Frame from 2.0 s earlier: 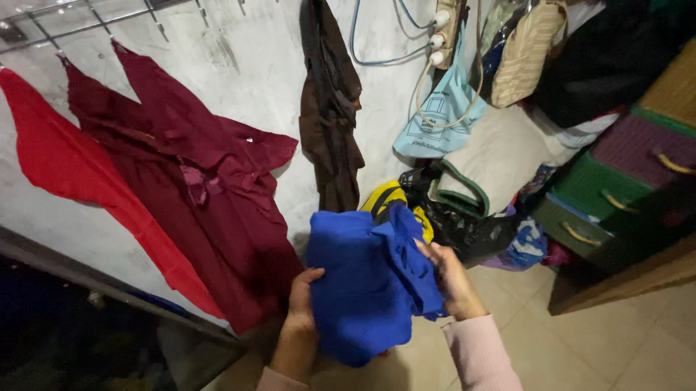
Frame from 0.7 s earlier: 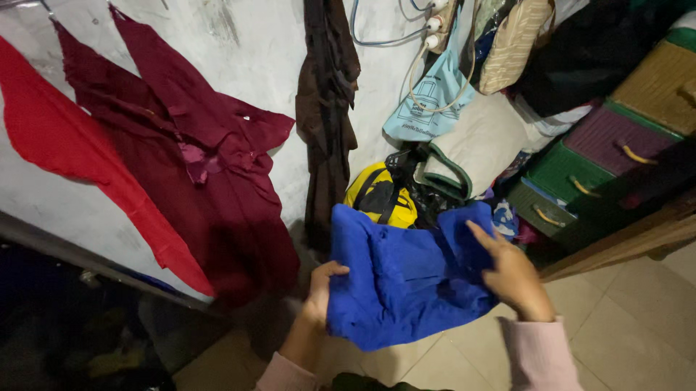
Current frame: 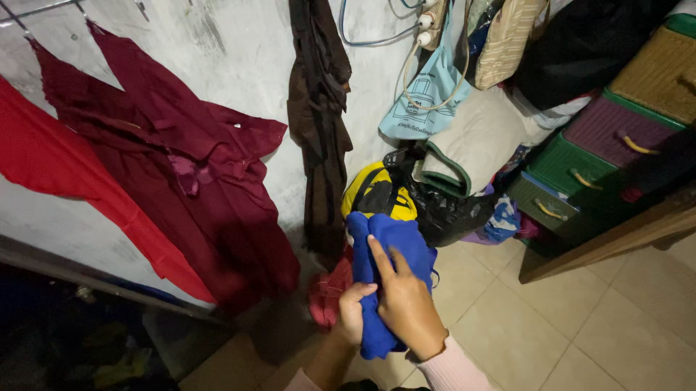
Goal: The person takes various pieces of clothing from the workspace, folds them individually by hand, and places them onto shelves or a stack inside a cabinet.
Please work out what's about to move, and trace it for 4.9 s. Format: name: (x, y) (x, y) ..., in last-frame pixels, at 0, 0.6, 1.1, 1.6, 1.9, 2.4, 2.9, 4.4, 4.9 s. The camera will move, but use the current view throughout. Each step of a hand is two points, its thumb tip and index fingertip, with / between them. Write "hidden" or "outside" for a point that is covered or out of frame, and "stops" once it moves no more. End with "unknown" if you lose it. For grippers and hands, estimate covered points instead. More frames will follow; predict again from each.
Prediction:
royal blue garment: (389, 272) (373, 280) (351, 275) (364, 272) (370, 267) (338, 239) (317, 216) (97, 146) (66, 171)
left hand: (369, 285)/(393, 269) (334, 273)/(358, 262) (313, 274)/(344, 256) (301, 261)/(332, 254) (324, 252)/(341, 250) (328, 247)/(345, 242) (295, 234)/(282, 206) (103, 157)/(72, 146) (99, 177)/(43, 174)
right hand: (386, 290)/(375, 236) (424, 268)/(423, 239) (381, 269)/(377, 237) (425, 267)/(413, 212) (413, 286)/(400, 225) (358, 266)/(334, 222) (320, 175)/(307, 185) (123, 148)/(115, 143) (97, 172)/(105, 167)

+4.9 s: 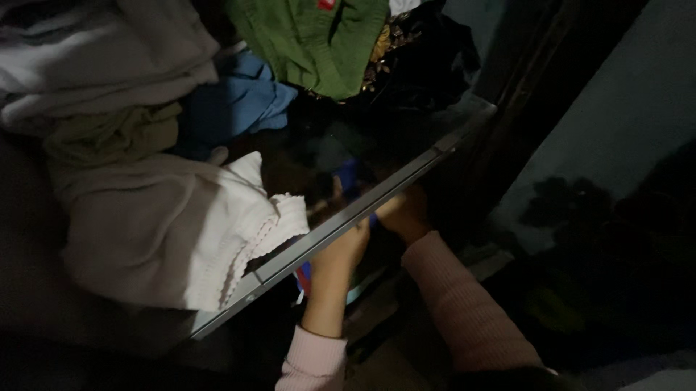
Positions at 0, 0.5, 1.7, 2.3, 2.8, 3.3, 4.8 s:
royal blue garment: (348, 181) (396, 177) hidden hidden hidden hidden (408, 93)
red polka-dot garment: hidden hidden (482, 352) (482, 352) (458, 337) (487, 388) (440, 250)
glass cabinet door with flower decals: (609, 228) (609, 228) (609, 228) hidden hidden hidden (525, 49)
left hand: (363, 209)/(334, 178) (363, 186)/(350, 163) (415, 345)/(411, 302) (506, 372)/(514, 340) (520, 326)/(517, 300) (498, 375)/(504, 367) (441, 237)/(425, 221)
right hand: (364, 191)/(372, 188) (383, 168)/(387, 162) (422, 337)/(428, 303) outside/(537, 386) outside/(547, 370) outside/(529, 373) (482, 224)/(491, 214)

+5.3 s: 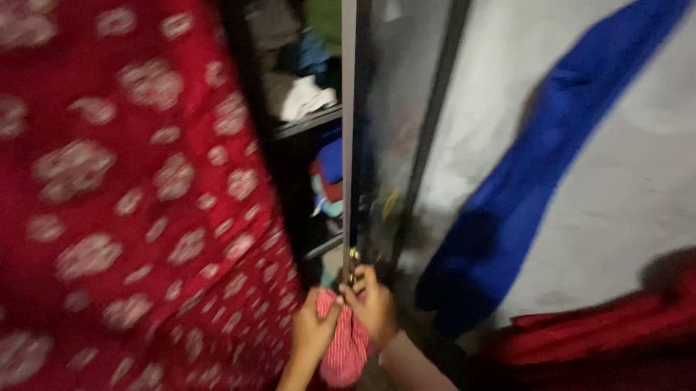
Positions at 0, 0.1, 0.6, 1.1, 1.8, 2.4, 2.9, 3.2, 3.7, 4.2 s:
red polka-dot garment: (343, 342) (338, 336) (327, 350) (334, 353) outside outside outside outside outside outside
glass cabinet door with flower decals: (391, 152) (390, 153) (429, 148) (431, 158) hidden hidden hidden hidden hidden (276, 309)
left hand: (338, 300)/(330, 290) (332, 297)/(321, 280) (328, 297)/(321, 259) (328, 318)/(320, 289) outside outside outside outside outside outside/(81, 390)
right hand: (343, 286)/(357, 270) (340, 275)/(349, 263) (335, 285)/(352, 253) (341, 302)/(352, 265) outside outside outside outside outside outside

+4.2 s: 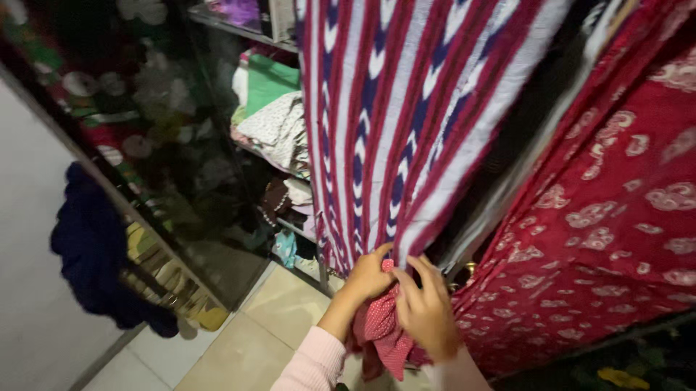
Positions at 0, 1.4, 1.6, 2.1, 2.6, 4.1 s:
red polka-dot garment: (381, 329) (387, 301) (379, 309) (346, 315) (263, 320) (186, 190)
cabinet door draped with striped cloth: (402, 130) (422, 130) (419, 136) (408, 137) stops
left hand: (395, 270)/(392, 241) (414, 249)/(412, 214) (409, 255)/(406, 220) (360, 279)/(364, 261) (211, 283)/(211, 273) (169, 186)/(168, 174)
right hand: (403, 291)/(399, 271) (426, 235)/(482, 218) (430, 241)/(486, 226) (401, 271)/(434, 247) (321, 278)/(324, 267) (224, 176)/(221, 167)

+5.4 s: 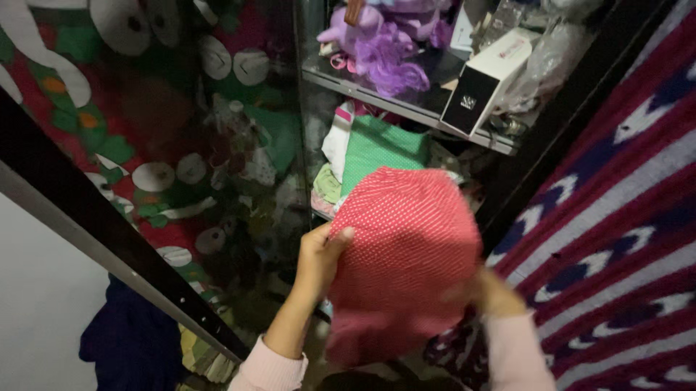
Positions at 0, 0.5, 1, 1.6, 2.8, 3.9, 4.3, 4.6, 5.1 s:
red polka-dot garment: (400, 261) (374, 276) (379, 284) (384, 290) (387, 272) (354, 326) (364, 309) (356, 299) (359, 291)
left hand: (350, 232)/(357, 232) (337, 255)/(308, 205) (333, 285)/(335, 231) (333, 235)/(326, 229) (344, 277)/(331, 240) (360, 290)/(361, 278) (357, 323)/(368, 254) (336, 283)/(340, 241) (324, 278)/(323, 242)
right hand: (446, 269)/(439, 248) (424, 272)/(427, 241) (434, 294)/(437, 252) (468, 261)/(468, 266) (441, 274)/(452, 244) (363, 346)/(367, 268) (372, 337)/(376, 256) (408, 289)/(419, 246) (399, 273)/(399, 254)

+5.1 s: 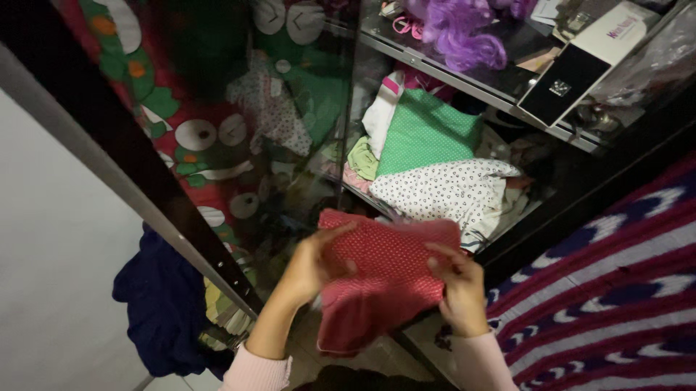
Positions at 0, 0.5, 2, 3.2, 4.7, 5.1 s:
red polka-dot garment: (383, 277) (377, 284) (367, 289) (376, 284) (329, 276) (324, 286)
left hand: (349, 261)/(350, 223) (334, 266)/(338, 244) (337, 274)/(363, 268) (338, 269)/(316, 242) (283, 273)/(312, 258) (285, 280)/(316, 263)
right hand: (425, 262)/(426, 242) (413, 290)/(423, 267) (400, 270)/(388, 259) (410, 273)/(413, 230) (407, 223)/(401, 213) (370, 276)/(367, 245)

